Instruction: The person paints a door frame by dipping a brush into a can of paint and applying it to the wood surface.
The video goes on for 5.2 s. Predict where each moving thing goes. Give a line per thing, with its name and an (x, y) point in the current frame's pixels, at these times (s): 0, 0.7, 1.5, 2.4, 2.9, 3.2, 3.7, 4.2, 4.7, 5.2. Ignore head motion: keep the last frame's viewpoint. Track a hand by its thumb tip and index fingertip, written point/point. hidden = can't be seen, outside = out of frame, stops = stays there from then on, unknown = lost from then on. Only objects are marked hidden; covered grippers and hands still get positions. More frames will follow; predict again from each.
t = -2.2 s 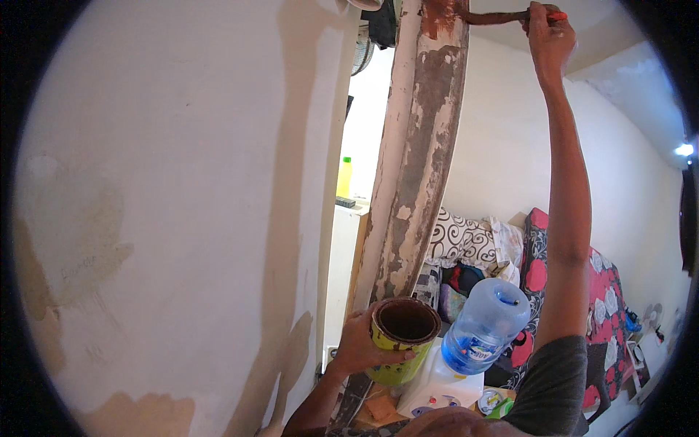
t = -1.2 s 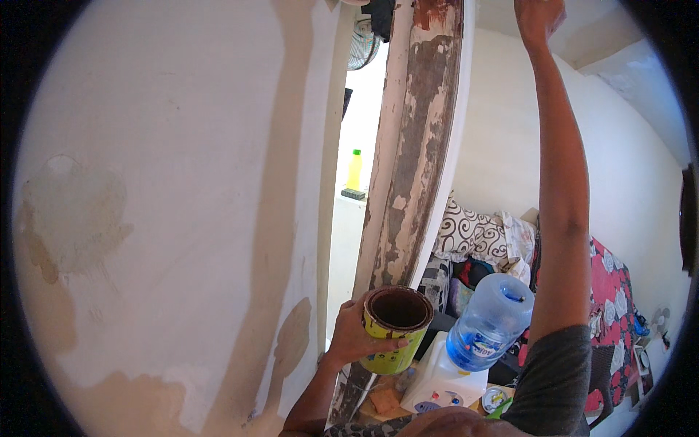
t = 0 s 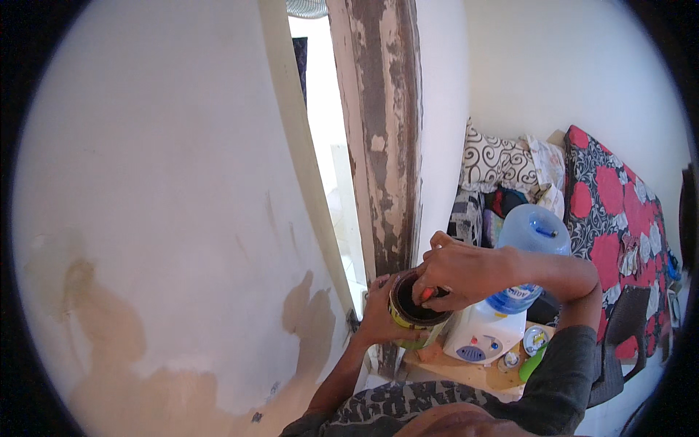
yellow-green paint can: (413, 310) (425, 340) (418, 379) (444, 362) (428, 332) (413, 319) (406, 292) (403, 263) (417, 286) (412, 290)
paintbrush with orange handle tip: (426, 295) (435, 334) (437, 376) (502, 355) (479, 303) (471, 293) (457, 262) outside hidden hidden
left hand: (425, 332)/(408, 272) (431, 374)/(421, 311) (424, 404)/(410, 352) (453, 387)/(430, 340) (438, 362)/(415, 307) (422, 347)/(401, 293) (422, 313)/(401, 261) (419, 276)/(397, 224) (430, 301)/(415, 250) (425, 305)/(409, 255)
right hand: (433, 306)/(427, 302) (439, 343)/(429, 338) (455, 371)/(450, 364) (522, 352)/(514, 345) (497, 272)/(495, 278) (491, 273)/(488, 271) (476, 280)/(469, 270) outside unknown

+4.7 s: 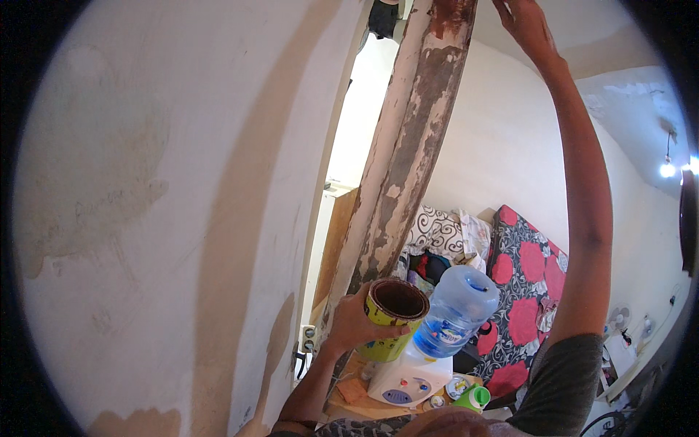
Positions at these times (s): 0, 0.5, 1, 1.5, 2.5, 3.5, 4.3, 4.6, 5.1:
yellow-green paint can: (392, 318) (386, 322) (388, 320) (382, 319) (385, 321) (383, 325) (383, 326) (384, 328) (378, 327)
paintbrush with orange handle tip: hidden hidden hidden hidden outside (460, 13) (451, 23) (461, 5) (441, 143)
left hand: (407, 329)/(389, 287) (402, 333)/(382, 291) (403, 333)/(383, 292) (398, 333)/(377, 291) (398, 336)/(378, 290) (397, 340)/(378, 298) (396, 342)/(376, 298) (397, 343)/(378, 298) (392, 342)/(372, 299)
right hand: outside outside outside outside outside (471, 10)/(470, 3) (458, 14)/(457, 6) (464, 15)/(468, 16) (440, 134)/(438, 122)

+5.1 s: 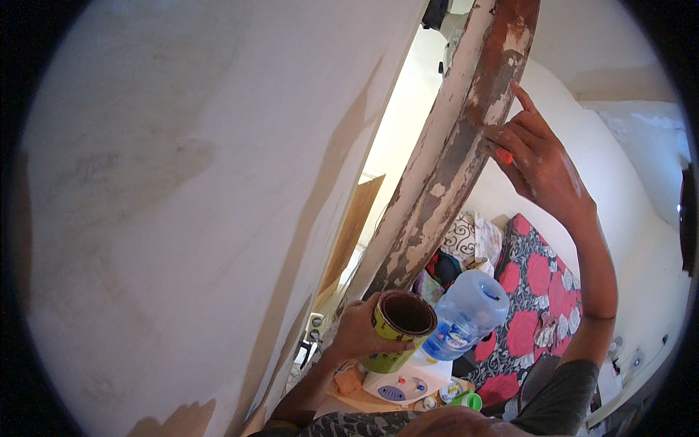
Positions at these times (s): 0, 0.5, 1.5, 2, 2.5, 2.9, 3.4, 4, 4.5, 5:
paintbrush with orange handle tip: (498, 151) (512, 71) (538, 72) (534, 68) (547, 8) (552, 45) (555, 55) (575, 42) (565, 73) (566, 33)
right hand: (499, 141)/(498, 129) (520, 75)/(514, 54) (554, 77)/(549, 58) (539, 74)/(531, 58) outside/(567, 1) (571, 44)/(567, 38) (571, 55)/(565, 39) (591, 41)/(588, 39) (584, 67)/(577, 69) (582, 30)/(578, 31)

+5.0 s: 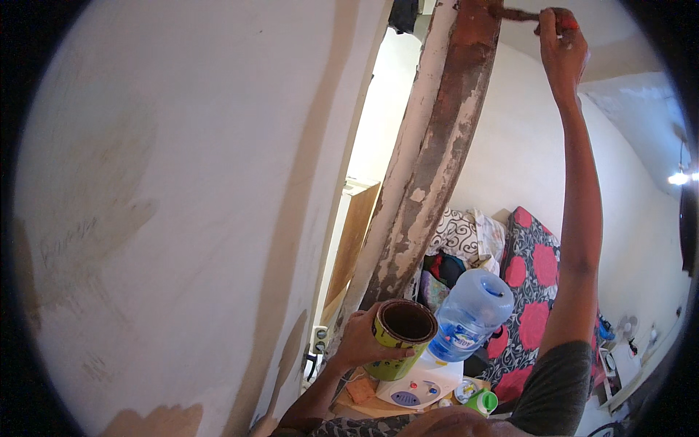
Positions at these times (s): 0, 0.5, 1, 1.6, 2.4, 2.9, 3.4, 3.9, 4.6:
yellow-green paint can: (402, 338) (400, 335) (398, 334) (397, 333) (397, 337) (397, 341) (396, 343) (389, 345) (399, 389)
paintbrush with orange handle tip: (531, 16) outside hidden hidden (518, 6) (513, 63) (528, 56) (469, 295) (416, 380)
left hand: (414, 351)/(398, 306) (412, 350)/(396, 305) (409, 347)/(394, 303) (408, 346)/(392, 302) (409, 352)/(394, 307) (408, 356)/(394, 311) (408, 359)/(394, 313) (401, 366)/(385, 320) (405, 416)/(394, 364)
right hand: (546, 10)/(542, 12) outside outside outside outside/(527, 4) (523, 38)/(522, 43) (545, 50)/(543, 55) (487, 298)/(482, 283) (416, 389)/(413, 381)

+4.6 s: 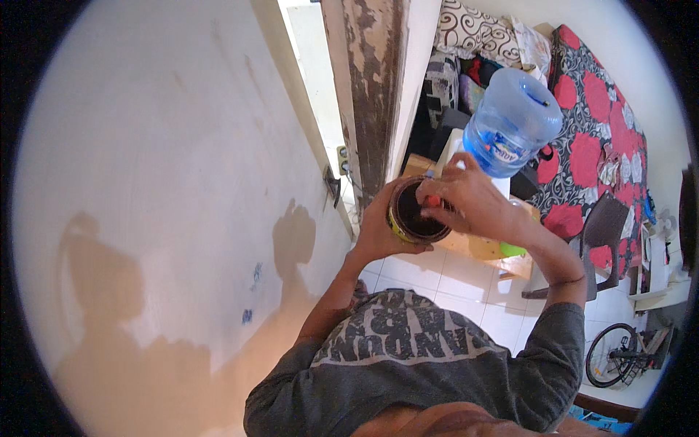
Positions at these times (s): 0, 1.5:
yellow-green paint can: (417, 212) (432, 245)
paintbrush with orange handle tip: (431, 202) (490, 249)
left hand: (427, 249)/(410, 179) (445, 273)/(424, 219)
right hand: (432, 215)/(427, 203) (493, 262)/(488, 255)

